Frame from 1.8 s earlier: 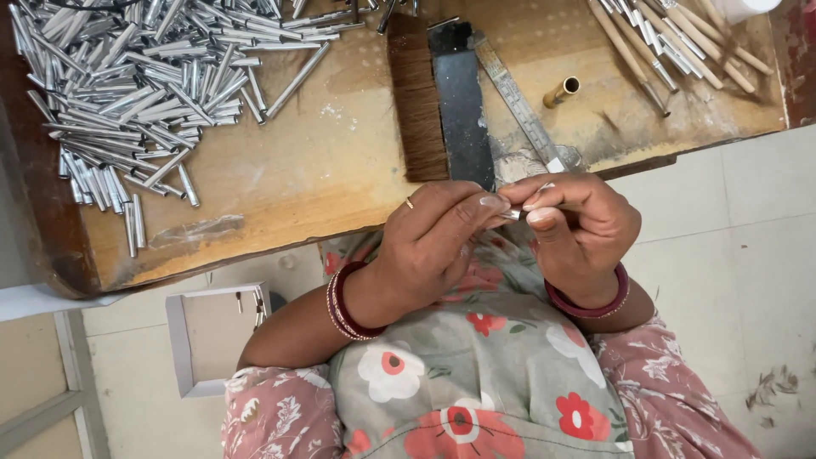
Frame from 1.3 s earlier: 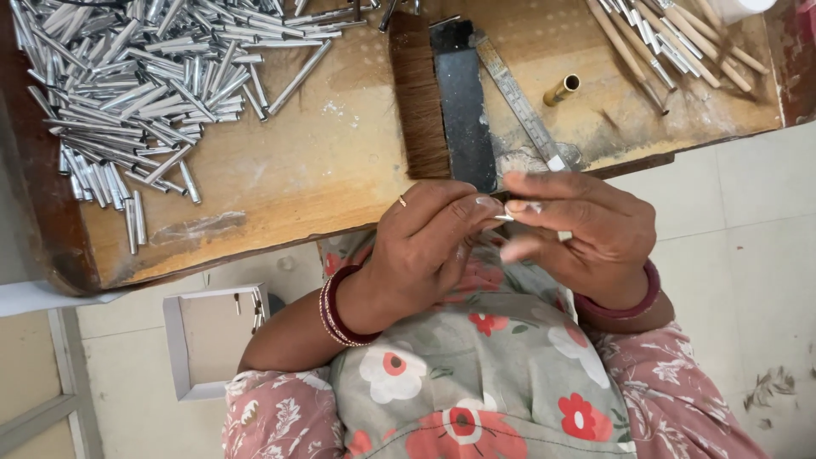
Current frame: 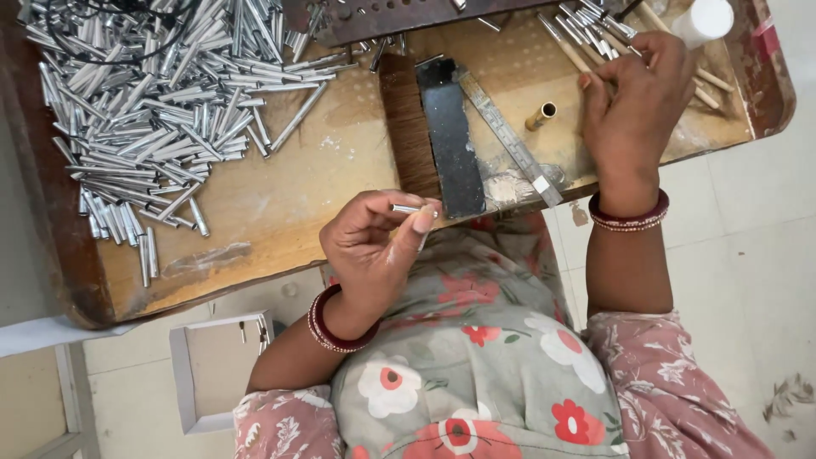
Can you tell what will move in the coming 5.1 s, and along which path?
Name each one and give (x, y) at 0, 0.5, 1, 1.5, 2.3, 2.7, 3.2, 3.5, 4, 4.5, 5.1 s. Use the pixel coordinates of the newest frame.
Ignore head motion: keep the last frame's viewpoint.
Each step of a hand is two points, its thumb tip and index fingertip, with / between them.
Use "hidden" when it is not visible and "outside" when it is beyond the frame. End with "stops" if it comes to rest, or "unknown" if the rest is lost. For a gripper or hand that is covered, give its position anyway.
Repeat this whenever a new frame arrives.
silver metal ferrule with bristles: (413, 210) (409, 179) (429, 192) (485, 242) (479, 247) (490, 242) (579, 196) (567, 208) (570, 191) hidden hidden
wooden stick with metal tips: (583, 68) (511, 214) (580, 109) (573, 75) stops
left hand: (423, 214)/(414, 200) (410, 190)/(411, 172) (440, 207)/(432, 207) (469, 242)/(469, 219) (448, 226)/(452, 230) (482, 245)/(480, 238) (517, 268)/(513, 234) (526, 253)/(526, 229) (525, 254)/(524, 230) (424, 198)/(416, 52) (406, 214)/(372, 140)
right hand: (593, 83)/(603, 81) (524, 216)/(538, 210) (583, 129)/(594, 125) (483, 255)/(489, 229) (483, 257)/(494, 241) (483, 264)/(494, 251) (581, 205)/(589, 197) (579, 213)/(576, 206) (582, 192)/(579, 186) (539, 65)/(561, 27) (452, 211)/(460, 179)

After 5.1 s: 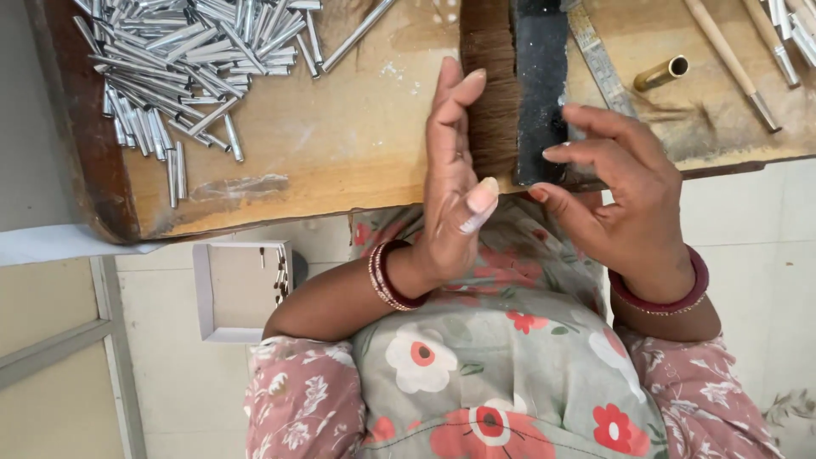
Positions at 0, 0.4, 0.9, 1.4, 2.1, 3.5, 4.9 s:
brass tube: (660, 74) (660, 74) (660, 74) (660, 74) (660, 74) (660, 74) (668, 91)
tuft of brown bristles: hidden hidden (500, 156) (565, 173) (703, 138) hidden hidden
left hand: (498, 186)/(471, 84) (447, 155)/(422, 104) (490, 173)/(490, 149) (524, 177)/(517, 144) (580, 213)/(568, 193) (546, 112)/(557, 10) (431, 116)/(410, 91)
right hand: (532, 188)/(555, 154) (505, 171)/(510, 163) (510, 151)/(526, 154) (580, 187)/(612, 173) (726, 143)/(721, 138) (618, 140)/(716, 26) (634, 93)/(663, 97)

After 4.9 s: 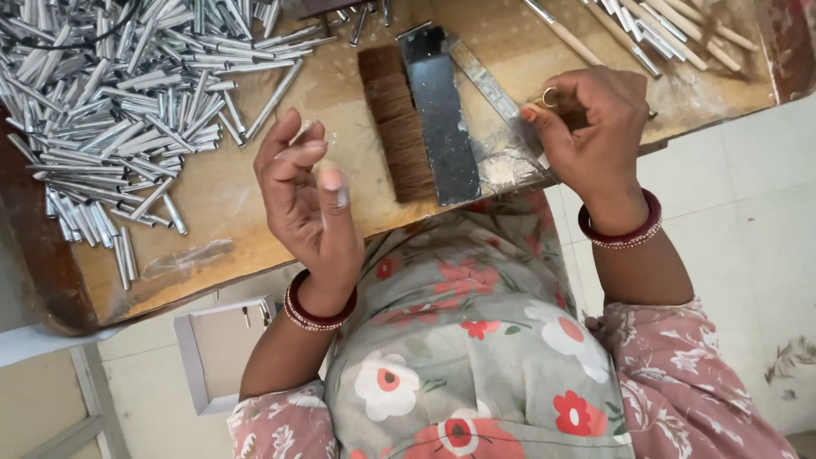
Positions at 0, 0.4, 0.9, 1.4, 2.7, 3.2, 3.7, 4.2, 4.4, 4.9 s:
tuft of brown bristles: hidden hidden (580, 138) (561, 189) hidden hidden (519, 200) (505, 215) (508, 218) (515, 225)
silver metal ferrule: hidden hidden hidden hidden hidden hidden (498, 204) (495, 223) (494, 226) (488, 227)
left hand: (334, 175)/(313, 158) (358, 183)/(340, 171) (487, 181)/(478, 143) (535, 190)/(529, 192) (309, 112)/(305, 87) (269, 83)/(268, 65) (467, 209)/(481, 192) (465, 227)/(476, 209) (464, 229)/(477, 214) (483, 233)/(479, 220)
right hand: (520, 109)/(548, 106) (538, 111)/(561, 92) (619, 135)/(609, 128) (568, 205)/(559, 171) (568, 179)/(579, 171) (566, 168)/(572, 161) (543, 194)/(537, 190) (501, 226)/(521, 210) (499, 240)/(513, 212) (534, 316)/(548, 195)

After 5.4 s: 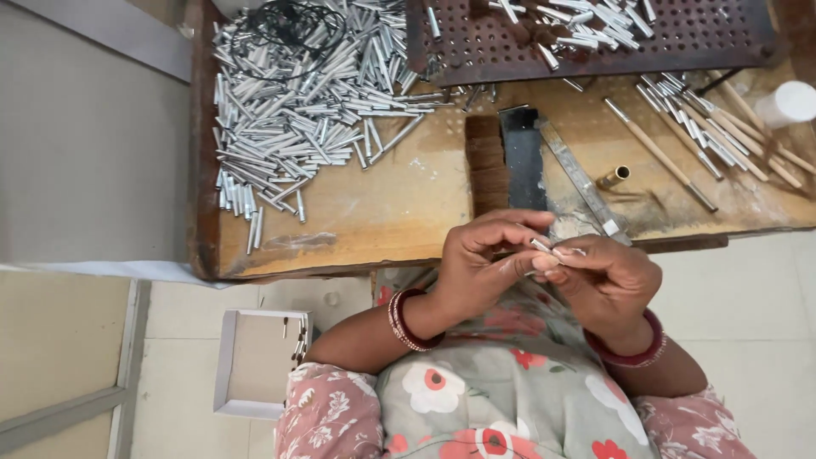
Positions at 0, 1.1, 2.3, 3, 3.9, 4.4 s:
wooden stick with metal tips: (660, 154) (560, 234) (680, 153) stops
tuft of brown bristles: hidden hidden hidden (564, 250) (613, 250) hidden
silver metal ferrule: (543, 247) (477, 193) (551, 266) (574, 267) (622, 267) hidden
left hand: (538, 255)/(538, 241) (481, 204)/(481, 195) (530, 242)/(533, 244) (565, 273)/(559, 264) (568, 317)/(571, 285) (630, 446)/(657, 416)
right hand: (559, 271)/(569, 249) (573, 241)/(585, 236) (551, 281)/(565, 269) (562, 291)/(579, 283) (636, 279)/(633, 267) (747, 133)/(762, 155)

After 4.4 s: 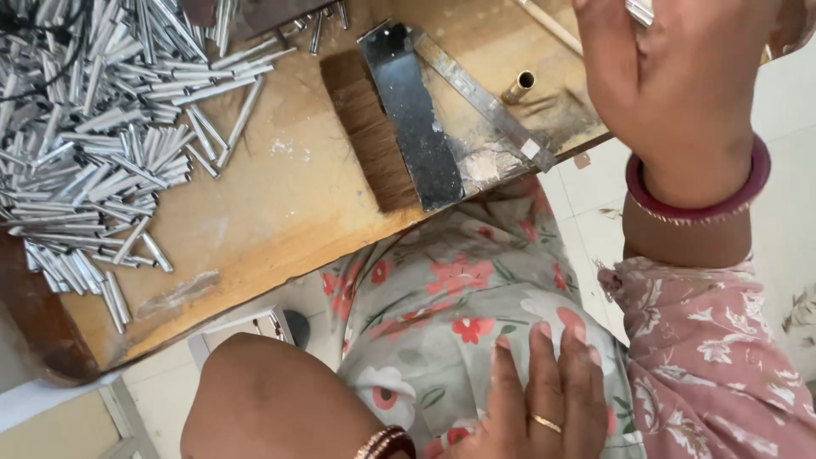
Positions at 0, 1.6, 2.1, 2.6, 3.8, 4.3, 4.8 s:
left hand: (576, 399)/(591, 367) (324, 201)/(313, 194) (321, 212)/(311, 204) (316, 210)/(308, 203) (317, 212)/(307, 206) (316, 214)/(308, 208) (321, 203)/(311, 200)

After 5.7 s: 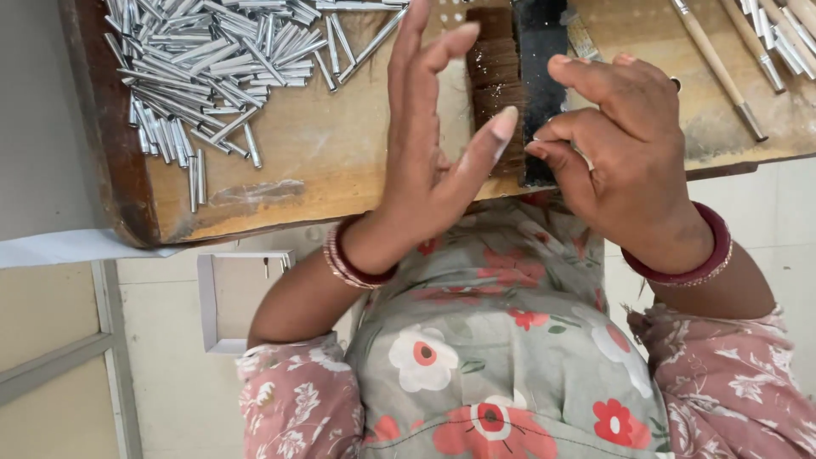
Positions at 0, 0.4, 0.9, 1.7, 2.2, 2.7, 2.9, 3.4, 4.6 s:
tuft of brown bristles: hidden hidden hidden hidden (491, 165) (535, 191) (548, 188) (508, 163) (659, 119)
left hand: (501, 133)/(466, 46) (494, 190)/(518, 46) (487, 139)/(473, 61) (429, 169)/(421, 98) (488, 178)/(487, 153) (499, 191)/(488, 160) (540, 190)/(534, 195) (493, 174)/(495, 189) (635, 129)/(705, 29)
right hand: (533, 148)/(544, 137) (539, 149)/(522, 106) (512, 157)/(507, 103) (515, 173)/(521, 158) (514, 159)/(527, 169) (557, 190)/(582, 179) (555, 199)/(583, 195) (609, 187)/(631, 172) (671, 114)/(687, 110)

